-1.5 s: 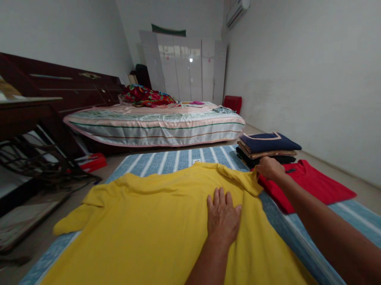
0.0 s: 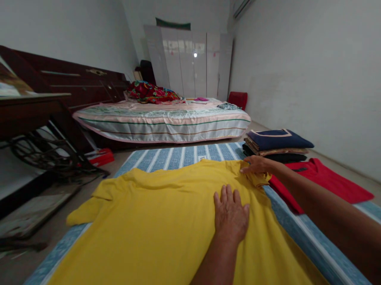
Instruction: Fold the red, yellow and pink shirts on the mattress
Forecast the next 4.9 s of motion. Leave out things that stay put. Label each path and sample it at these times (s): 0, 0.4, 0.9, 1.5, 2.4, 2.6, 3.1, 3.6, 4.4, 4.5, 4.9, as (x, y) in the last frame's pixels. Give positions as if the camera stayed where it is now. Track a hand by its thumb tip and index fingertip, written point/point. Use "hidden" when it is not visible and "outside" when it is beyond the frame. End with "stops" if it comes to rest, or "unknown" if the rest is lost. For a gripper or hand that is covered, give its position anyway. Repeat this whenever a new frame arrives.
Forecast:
yellow T-shirt: (177, 226) (178, 224) (178, 223) (179, 223) (182, 233) (186, 233) (187, 221) (188, 219) (186, 224) stops
right hand: (242, 173)/(243, 167) (254, 167)/(247, 158) (261, 161)/(256, 159) (262, 183)/(259, 185) (221, 177)/(217, 179) (222, 182)/(219, 182) (221, 180)/(218, 180) (222, 179)/(218, 180) (217, 187)/(217, 194) stops

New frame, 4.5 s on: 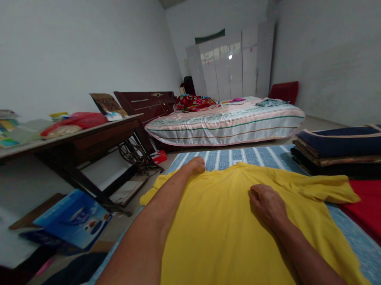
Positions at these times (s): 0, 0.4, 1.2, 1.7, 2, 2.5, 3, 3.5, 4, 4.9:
left hand: (202, 171)/(203, 171) (199, 173)/(203, 173) (189, 172)/(190, 172) (186, 173)/(187, 172) (187, 171)/(187, 169) (178, 178)/(175, 177) (177, 172)/(172, 173) (167, 190)/(157, 191) (156, 185)/(154, 183) (168, 200)/(172, 191)

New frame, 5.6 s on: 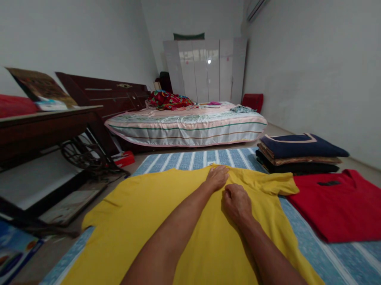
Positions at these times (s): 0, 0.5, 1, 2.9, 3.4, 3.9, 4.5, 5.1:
yellow T-shirt: (190, 226) (183, 229) (186, 226) hidden hidden hidden hidden hidden
left hand: (228, 175)/(229, 174) (227, 177)/(227, 173) (231, 175)/(226, 170) outside/(324, 282) outside outside/(222, 244) (153, 276)/(148, 246) outside
right hand: (228, 192)/(226, 196) (229, 178)/(227, 177) (236, 176)/(236, 176) outside unknown

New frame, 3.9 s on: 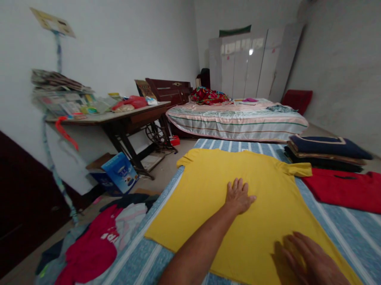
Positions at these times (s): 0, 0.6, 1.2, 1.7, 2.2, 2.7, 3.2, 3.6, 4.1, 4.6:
left hand: (256, 197)/(247, 184) (213, 184)/(207, 176) (196, 192)/(190, 184) (193, 193)/(186, 187) (200, 175)/(193, 171) (198, 176)/(192, 170) (198, 173)/(194, 168) (207, 163)/(202, 158) (214, 155)/(209, 153) (220, 150)/(215, 148)
right hand: (289, 256)/(287, 243) outside/(245, 250) outside/(246, 254) outside/(228, 268) (238, 248)/(233, 225) (278, 193)/(283, 187) (274, 183)/(277, 177) (260, 166)/(263, 165) (244, 153)/(245, 153) (248, 152)/(251, 151)

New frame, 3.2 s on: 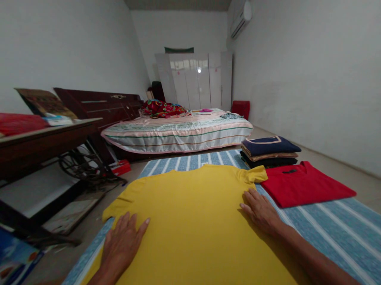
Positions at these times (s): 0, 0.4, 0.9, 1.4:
left hand: (143, 226)/(137, 217) (160, 201)/(153, 196) (170, 186)/(163, 183) (177, 177)/(172, 173)
right hand: (243, 204)/(244, 195) (224, 186)/(228, 183) (206, 173)/(207, 172) (210, 170)/(214, 168)

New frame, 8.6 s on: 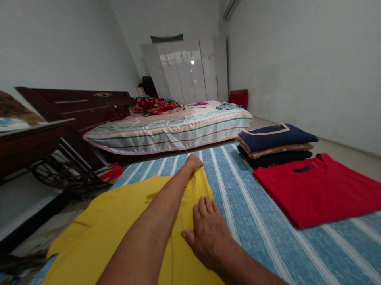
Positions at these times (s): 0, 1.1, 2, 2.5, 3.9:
yellow T-shirt: (155, 230) (152, 238) (154, 240) (153, 242) (150, 255)
left hand: (205, 166)/(202, 164) (200, 161)/(197, 162) (172, 177)/(170, 180) (204, 182)/(205, 176) (153, 211)/(157, 204)

